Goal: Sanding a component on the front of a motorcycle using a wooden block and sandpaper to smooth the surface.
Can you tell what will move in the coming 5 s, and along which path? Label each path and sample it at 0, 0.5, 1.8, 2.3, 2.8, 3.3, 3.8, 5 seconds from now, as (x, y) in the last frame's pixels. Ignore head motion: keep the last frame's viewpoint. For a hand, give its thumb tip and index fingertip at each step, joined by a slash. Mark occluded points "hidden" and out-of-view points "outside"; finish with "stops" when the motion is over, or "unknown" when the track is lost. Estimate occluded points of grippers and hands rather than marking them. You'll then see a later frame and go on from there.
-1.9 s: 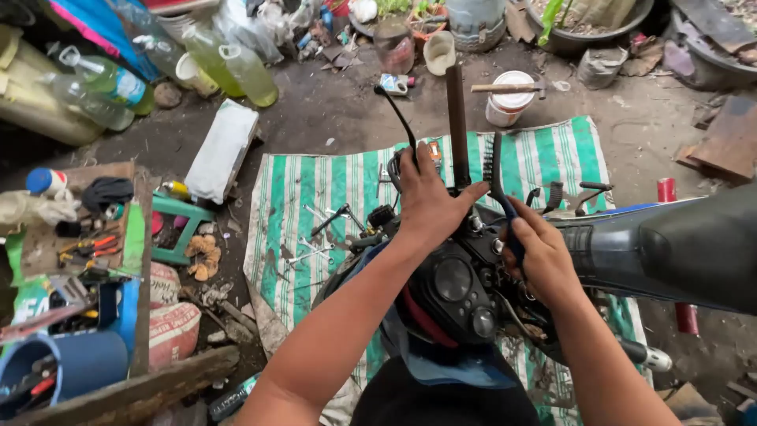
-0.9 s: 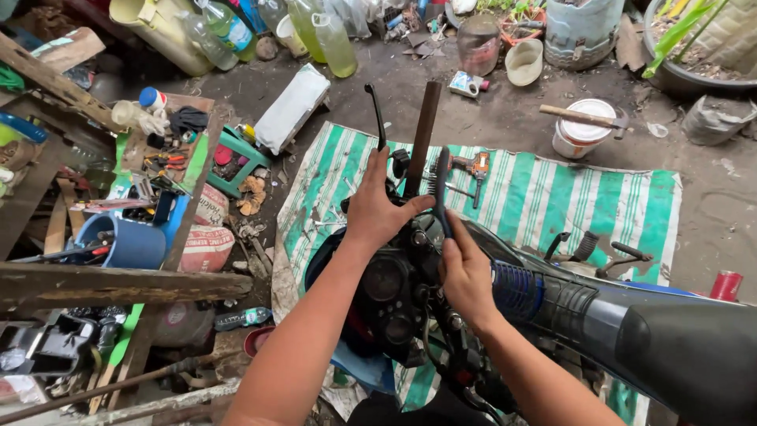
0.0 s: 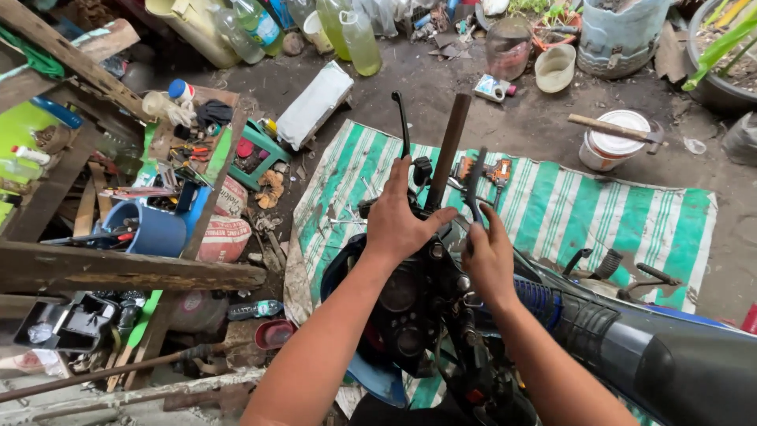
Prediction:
wire brush with dark blue handle: (473, 199) (480, 152) (475, 136) (484, 118) (493, 97) (489, 107) (483, 113) (463, 200)
left hand: (457, 212)/(406, 154) (455, 213)/(407, 158) (456, 209)/(411, 159) (456, 211)/(409, 159) (454, 212)/(407, 162) (451, 210)/(406, 161) (452, 209)/(404, 161) (431, 197)/(406, 163)
right hand: (474, 225)/(476, 205) (479, 187)/(482, 162) (471, 169)/(476, 155) (479, 158)/(486, 125) (487, 132)/(496, 100) (489, 140)/(495, 111) (485, 147)/(490, 121) (463, 221)/(464, 201)

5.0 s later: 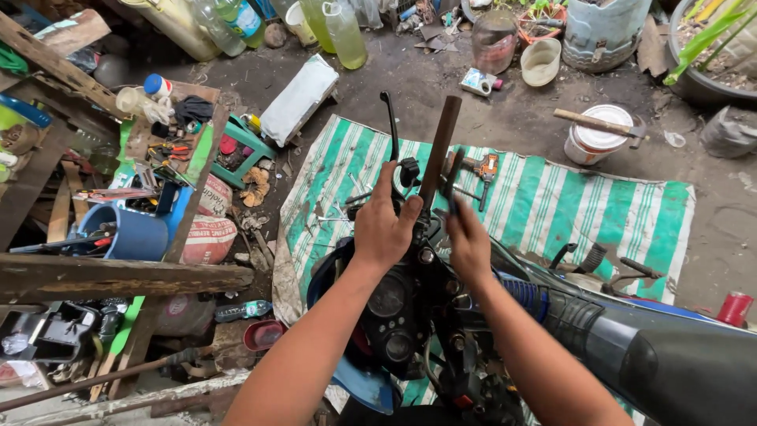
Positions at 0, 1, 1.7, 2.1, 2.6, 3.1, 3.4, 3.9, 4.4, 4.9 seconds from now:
wire brush with dark blue handle: (451, 196) (461, 120) (459, 217) (464, 230) (450, 192) (473, 164) (479, 197) (489, 200) (506, 148) (486, 197)
left hand: (419, 195)/(392, 159) (427, 198)/(394, 160) (427, 201)/(392, 162) (446, 219)/(392, 160) (448, 216)/(395, 159) (448, 215)/(396, 161) (446, 215)/(397, 161) (444, 211)/(397, 161) (448, 214)/(400, 164) (447, 217)/(399, 164)
right hand: (451, 217)/(452, 197) (457, 149)/(459, 127) (466, 229)/(463, 218) (478, 232)/(467, 222) (464, 206)/(455, 201) (500, 186)/(485, 178) (500, 208)/(495, 205) (505, 220)/(494, 202) (523, 162)/(508, 164) (521, 199)/(523, 203)

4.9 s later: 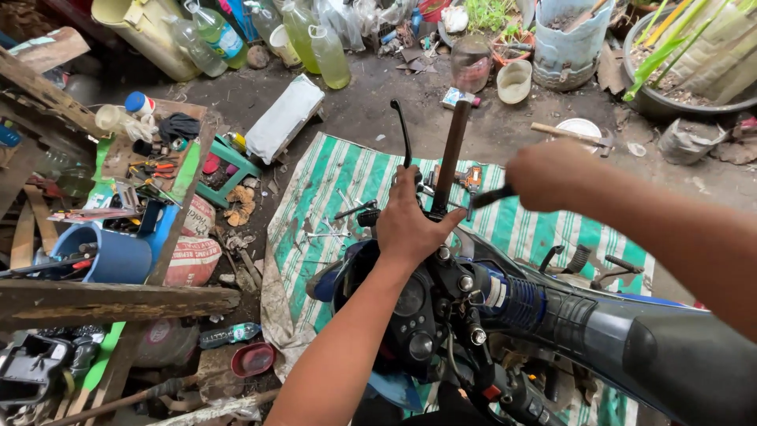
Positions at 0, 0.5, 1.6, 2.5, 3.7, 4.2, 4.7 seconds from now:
wire brush with dark blue handle: (497, 194) (475, 186) (529, 92) (498, 150) (493, 180) (488, 188) (518, 132)
right hand: (531, 194)/(532, 199) (498, 187)/(498, 188) (544, 102)/(553, 104) (497, 168)/(500, 145) (518, 181)/(520, 189) (505, 190)/(509, 197) (548, 152)/(533, 120)

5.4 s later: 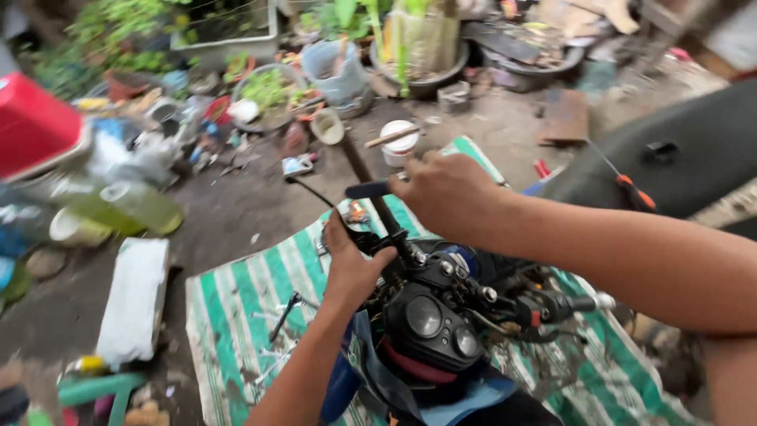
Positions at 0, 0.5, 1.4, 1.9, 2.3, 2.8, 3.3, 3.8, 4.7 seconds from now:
wire brush with dark blue handle: (378, 188) (370, 213) (340, 191) (329, 146) (317, 139) (303, 129) (314, 138) (325, 115) (308, 132)
left hand: (392, 242)/(329, 207) (386, 236)/(335, 219) (375, 258)/(340, 237) (284, 344)/(276, 316) (223, 379)/(216, 343) (278, 365)/(273, 331) (257, 354)/(250, 326) (273, 359)/(266, 333) (309, 347)/(311, 313)
right hand: (417, 195)/(407, 191) (394, 217)/(398, 220) (353, 164)/(361, 180) (343, 137)/(360, 146) (375, 169)/(381, 177) (328, 127)/(346, 135) (337, 138)/(360, 144) (365, 114)/(366, 117) (337, 128)/(349, 145)

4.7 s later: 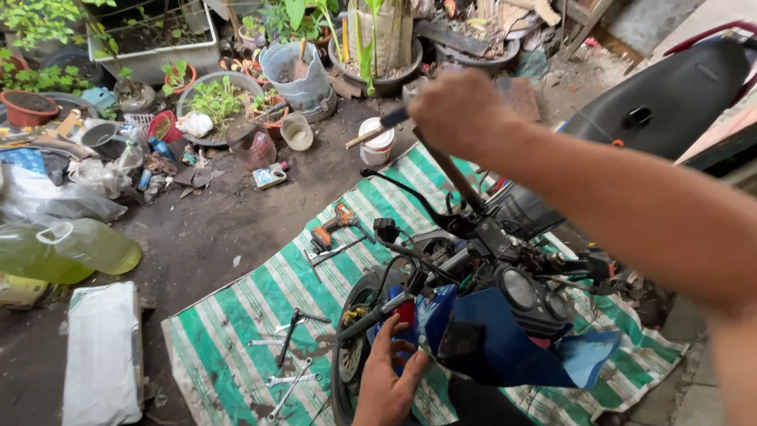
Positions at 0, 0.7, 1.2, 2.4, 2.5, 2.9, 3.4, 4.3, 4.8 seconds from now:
wire brush with dark blue handle: (399, 116) (447, 161) (460, 233) (436, 224) (404, 186) (424, 197) (411, 174) (434, 224) (435, 219)
left hand: (420, 343)/(398, 311) (407, 324)/(404, 303) (452, 269)/(466, 269) (376, 293)/(377, 293) (362, 314)/(365, 317) (319, 350)/(326, 353) (321, 354)/(328, 352) (314, 363)/(321, 361) (332, 352)/(336, 352)
right hand: (434, 108)/(449, 124) (490, 202)/(474, 165) (493, 278)/(481, 248) (431, 225)/(428, 229) (392, 188)/(391, 195) (417, 196)/(416, 201) (406, 170)/(412, 177) (433, 217)/(427, 217) (431, 213)/(434, 225)

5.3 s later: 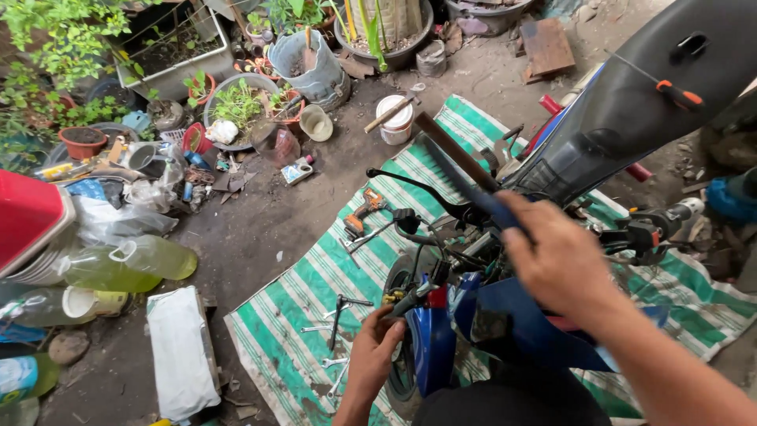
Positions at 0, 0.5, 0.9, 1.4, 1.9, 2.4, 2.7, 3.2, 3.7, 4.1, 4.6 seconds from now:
wire brush with dark blue handle: (479, 196) (455, 100) (497, 157) (516, 187) (521, 191) (496, 179) (410, 125) (434, 156) (468, 181) (517, 108) (448, 92)
left hand: (401, 321)/(393, 305) (477, 249)/(434, 222) (483, 233)/(430, 208) (513, 202)/(426, 194) (512, 203)/(426, 195) (506, 202)/(425, 196) (499, 198)/(419, 192) (509, 203)/(427, 194) (505, 198)/(423, 190) (509, 196)/(426, 194) (536, 163)/(427, 192)
right hand: (508, 232)/(502, 192) (475, 124)/(467, 98) (520, 183)/(509, 153) (554, 214)/(540, 182) (564, 222)/(545, 192) (567, 189)/(514, 170) (439, 123)/(463, 124) (476, 162)/(491, 157) (505, 176)/(507, 185) (555, 127)/(549, 98) (478, 105)/(459, 89)

